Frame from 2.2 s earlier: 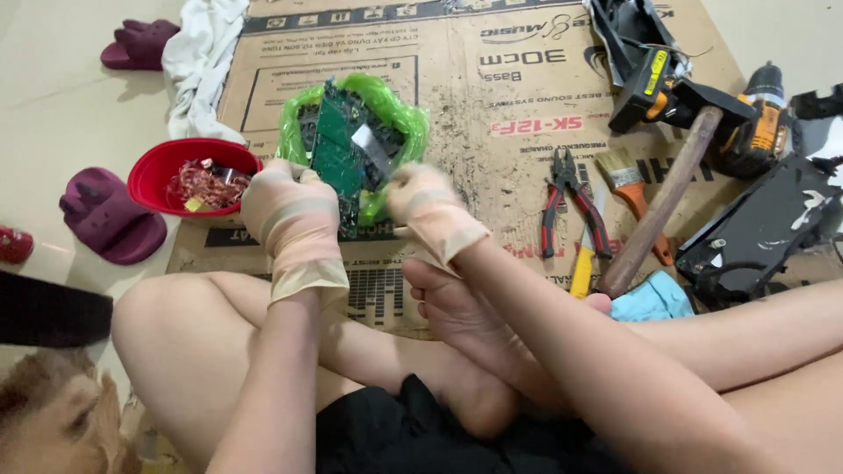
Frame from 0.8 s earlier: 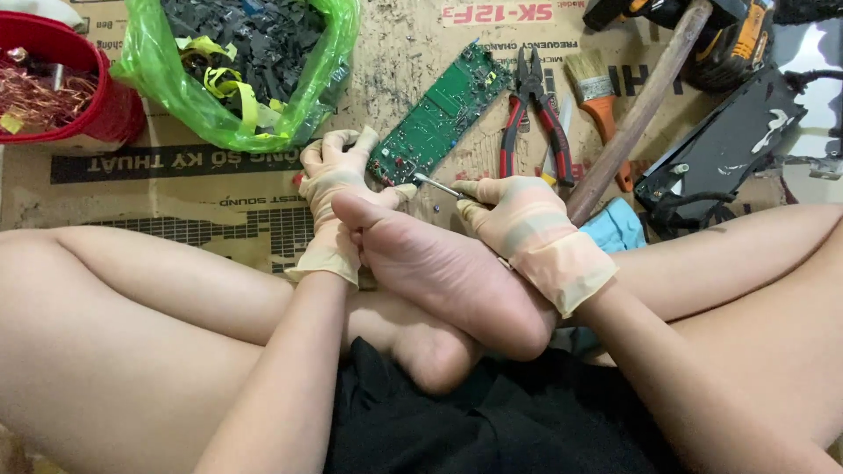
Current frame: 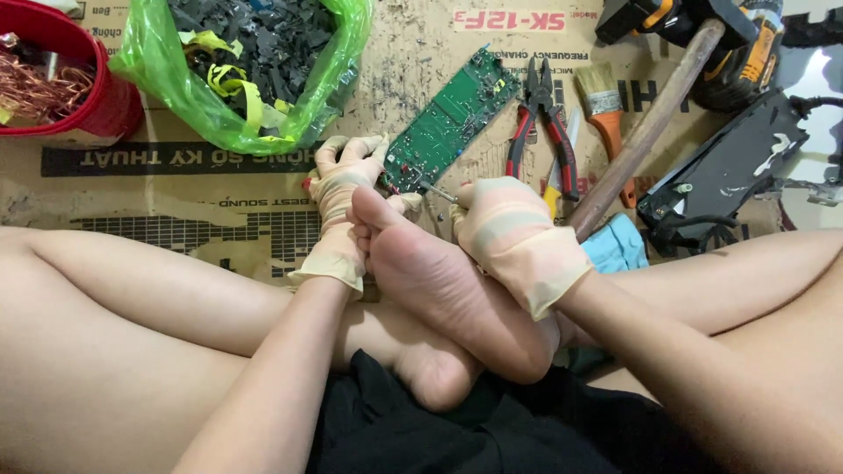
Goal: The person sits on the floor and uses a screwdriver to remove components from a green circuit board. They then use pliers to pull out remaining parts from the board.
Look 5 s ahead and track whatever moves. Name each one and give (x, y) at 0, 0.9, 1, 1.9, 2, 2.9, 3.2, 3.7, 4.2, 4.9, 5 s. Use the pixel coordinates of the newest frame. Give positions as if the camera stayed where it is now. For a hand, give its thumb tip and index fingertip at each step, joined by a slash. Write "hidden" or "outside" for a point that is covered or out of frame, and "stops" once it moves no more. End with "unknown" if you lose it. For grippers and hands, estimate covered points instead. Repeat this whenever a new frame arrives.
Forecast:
green circuit board: (447, 121) (445, 123) (443, 121) (449, 127) (447, 126) (453, 129) (455, 128) (460, 124) (456, 135) (455, 130) (450, 127)
flathead screwdriver: (456, 200) (456, 204) (453, 203) (463, 198) (470, 194) (437, 179) (433, 180) hidden hidden (452, 180) (458, 184)
left hand: (403, 180)/(382, 144) (425, 199)/(390, 144) (407, 204)/(381, 141) (401, 199)/(383, 136) (399, 191)/(383, 134) (394, 148)/(391, 181) (393, 146)/(392, 179) (401, 148)/(396, 193) (399, 148)/(400, 184) (405, 163)/(408, 187) (402, 161)/(406, 184)
right hand: (459, 218)/(454, 205) (453, 214)/(452, 221) (459, 209)/(451, 234) (457, 209)/(464, 196) (465, 203)/(467, 186) (458, 187)/(482, 193) (453, 190)/(475, 193) (453, 182)/(467, 179) (461, 203)/(467, 190) (472, 200)/(467, 191) (470, 208)/(473, 198)

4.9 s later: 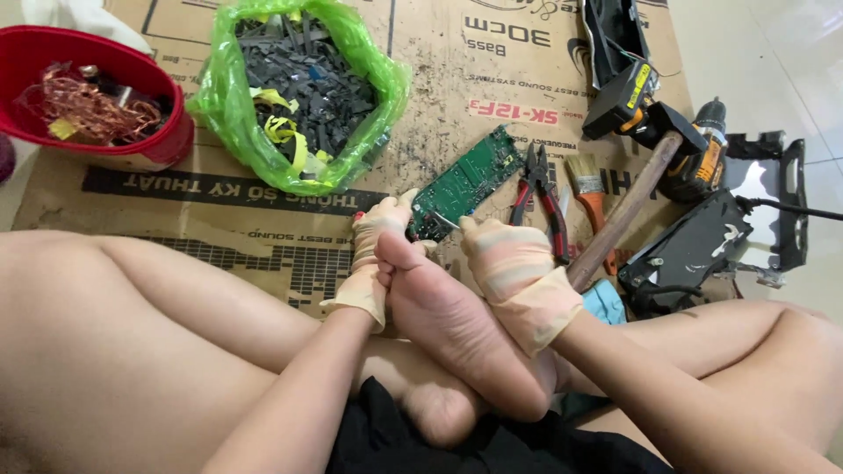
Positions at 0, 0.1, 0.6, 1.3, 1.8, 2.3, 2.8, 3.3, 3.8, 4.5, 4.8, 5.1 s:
green circuit board: (465, 184) (461, 181) (465, 187) (437, 204) (455, 181) (462, 181) (464, 179) (436, 203) (461, 181) stops
flathead screwdriver: (460, 228) (463, 231) hidden hidden (460, 246) (467, 238) (455, 225) (456, 217) (456, 211) (460, 231) (451, 232) (452, 231)
left hand: (417, 206)/(414, 228) (416, 204)/(413, 224) (412, 198)/(406, 212) (428, 268)/(410, 206) (405, 203)/(395, 224) (408, 203)/(396, 222) (390, 235)/(379, 248) (409, 208)/(393, 226) (434, 202)/(412, 217) (403, 195)/(398, 213) (407, 221)/(395, 206) (406, 238)/(401, 193)
right hand: (475, 248)/(471, 239) (472, 255)/(475, 246) (463, 233)/(475, 248) (448, 164)/(484, 176) (459, 259)/(457, 245) (478, 248)/(479, 252) (471, 222)/(481, 240) (461, 204)/(473, 212) (471, 232)/(474, 229) (470, 235)/(476, 256) (460, 233)/(470, 251) (462, 233)/(473, 247)

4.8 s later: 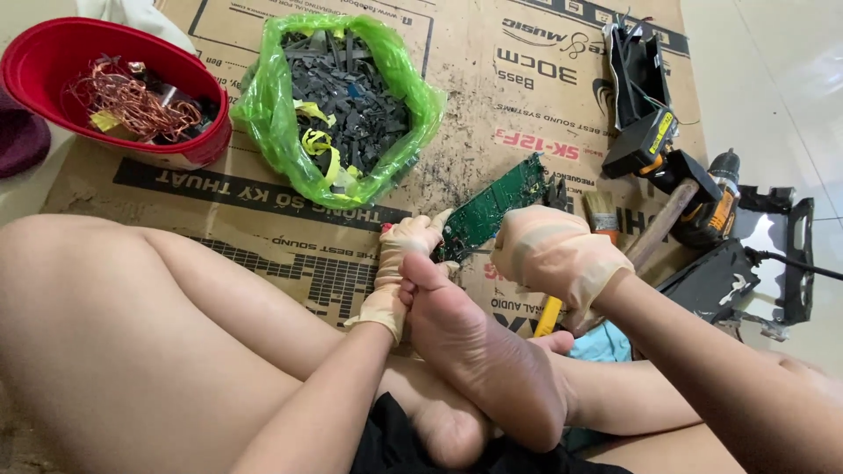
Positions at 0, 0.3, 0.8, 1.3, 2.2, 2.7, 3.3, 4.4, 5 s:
green circuit board: (491, 207) (493, 207) (473, 222) (484, 205) (480, 211) (488, 216) (468, 239) (452, 193) (455, 198)
flathead screwdriver: (490, 252) (491, 251) hidden hidden (491, 263) (500, 264) (487, 313) (487, 291) (475, 303)
left hand: (440, 237)/(428, 221) (435, 253)/(435, 210) (448, 229)/(440, 231) (477, 279)/(448, 230) (430, 267)/(428, 208) (436, 265)/(440, 209) (405, 269)/(406, 234) (396, 221)/(401, 249) (402, 230)/(420, 252)
right hand: (500, 253)/(506, 272) (502, 253)/(510, 268) (507, 248)/(519, 262) (499, 248)/(509, 267) (486, 273)/(495, 264) (497, 271)/(499, 264) (487, 331)/(483, 301) (474, 306)/(485, 285) (473, 307)/(484, 288)

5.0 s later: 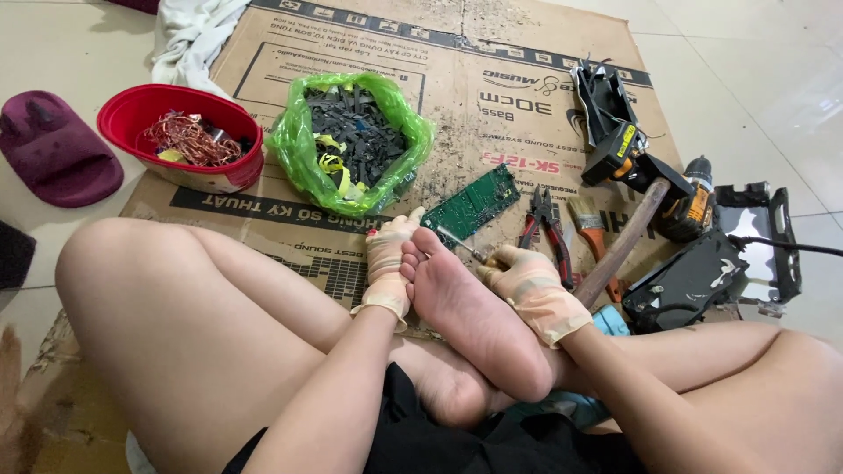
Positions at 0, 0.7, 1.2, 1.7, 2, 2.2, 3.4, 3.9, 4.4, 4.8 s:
green circuit board: (469, 207) (471, 203) (470, 204) (479, 214) (477, 210) (478, 209) (487, 205) stops
flathead screwdriver: (486, 262) (491, 253) (487, 250) (501, 249) (499, 244) (500, 252) (512, 269) (513, 260) (501, 270) (497, 260)
left hand: (426, 238)/(444, 256) (426, 235)/(431, 254) (431, 236)/(437, 252) (423, 234)/(426, 240) (423, 238)/(418, 239) (421, 243)/(415, 240) (470, 270)/(449, 204) (474, 266)/(457, 198) (462, 267)/(452, 203) (466, 264)/(458, 201)
right hand: (483, 262)/(492, 250) (483, 268)/(491, 258) (482, 262)/(491, 251) (489, 260)/(500, 251) (492, 255)/(502, 250) (496, 264)/(503, 256) (509, 276)/(508, 269) (515, 270)/(503, 282) (496, 266)/(507, 275) (493, 261)/(502, 271)

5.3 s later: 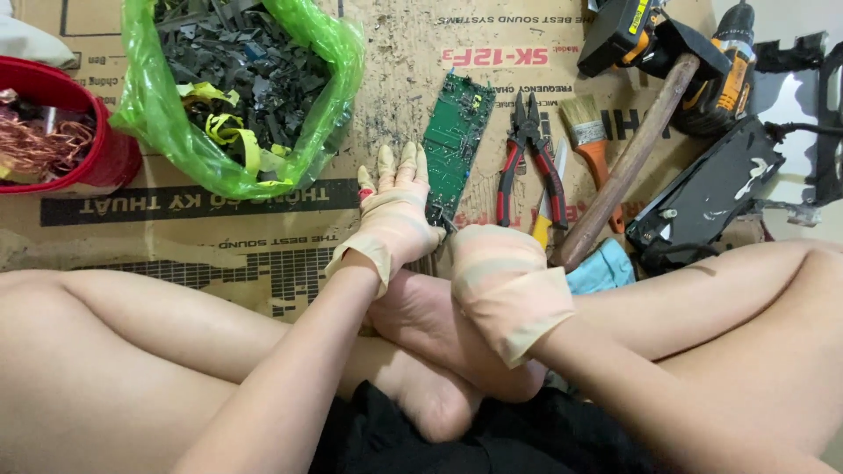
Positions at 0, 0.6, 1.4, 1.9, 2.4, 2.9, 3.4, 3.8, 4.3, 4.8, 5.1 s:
green circuit board: (453, 150) (449, 157) (447, 159) (445, 157) (454, 151) (445, 151) (435, 149) outside outside (405, 82) (409, 178)
flathead screwdriver: (453, 229) (460, 235) (481, 243) (485, 212) (439, 210) (528, 212) (528, 196) (412, 122) (301, 116) (519, 155) (549, 184)
left hand: (443, 233)/(419, 152) (438, 238)/(412, 155) (438, 242)/(412, 157) (435, 242)/(408, 157) (438, 243)/(414, 158) (462, 212)/(392, 175) (415, 164)/(403, 165) (312, 81)/(303, 85) (268, 72)/(256, 70) (358, 121)/(350, 114) (370, 189)/(366, 183)
right hand: (482, 285)/(481, 274) (465, 262)/(480, 264) (482, 249)/(480, 248) (492, 220)/(492, 220) (450, 223)/(456, 240) (532, 217)/(527, 224) (532, 196)/(527, 214) (410, 149)/(418, 126) (275, 171)/(281, 161) (512, 184)/(503, 172) (543, 203)/(547, 190)

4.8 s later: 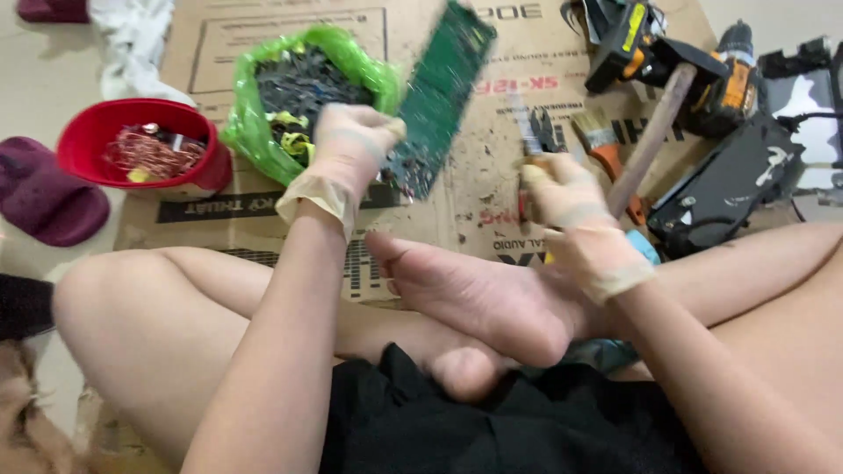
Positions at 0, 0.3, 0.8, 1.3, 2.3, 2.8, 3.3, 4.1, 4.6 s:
green circuit board: (436, 99) (443, 182) (450, 183) (455, 169) stops
flathead screwdriver: (533, 149) (570, 179) (520, 217) (498, 211) (482, 211) (481, 212) (478, 204) stops
left hand: (398, 133)/(391, 128) (410, 192)/(406, 188) (447, 208)/(425, 141) (452, 217)/(432, 149) (452, 219)/(434, 152) stops
right hand: (527, 173)/(521, 166) (564, 196)/(570, 186) (517, 224)/(524, 215) (494, 225)/(490, 206) (479, 217)/(478, 213) (478, 219)/(474, 213) (481, 223)/(485, 217) (474, 234)/(476, 227) (467, 241)/(470, 227)

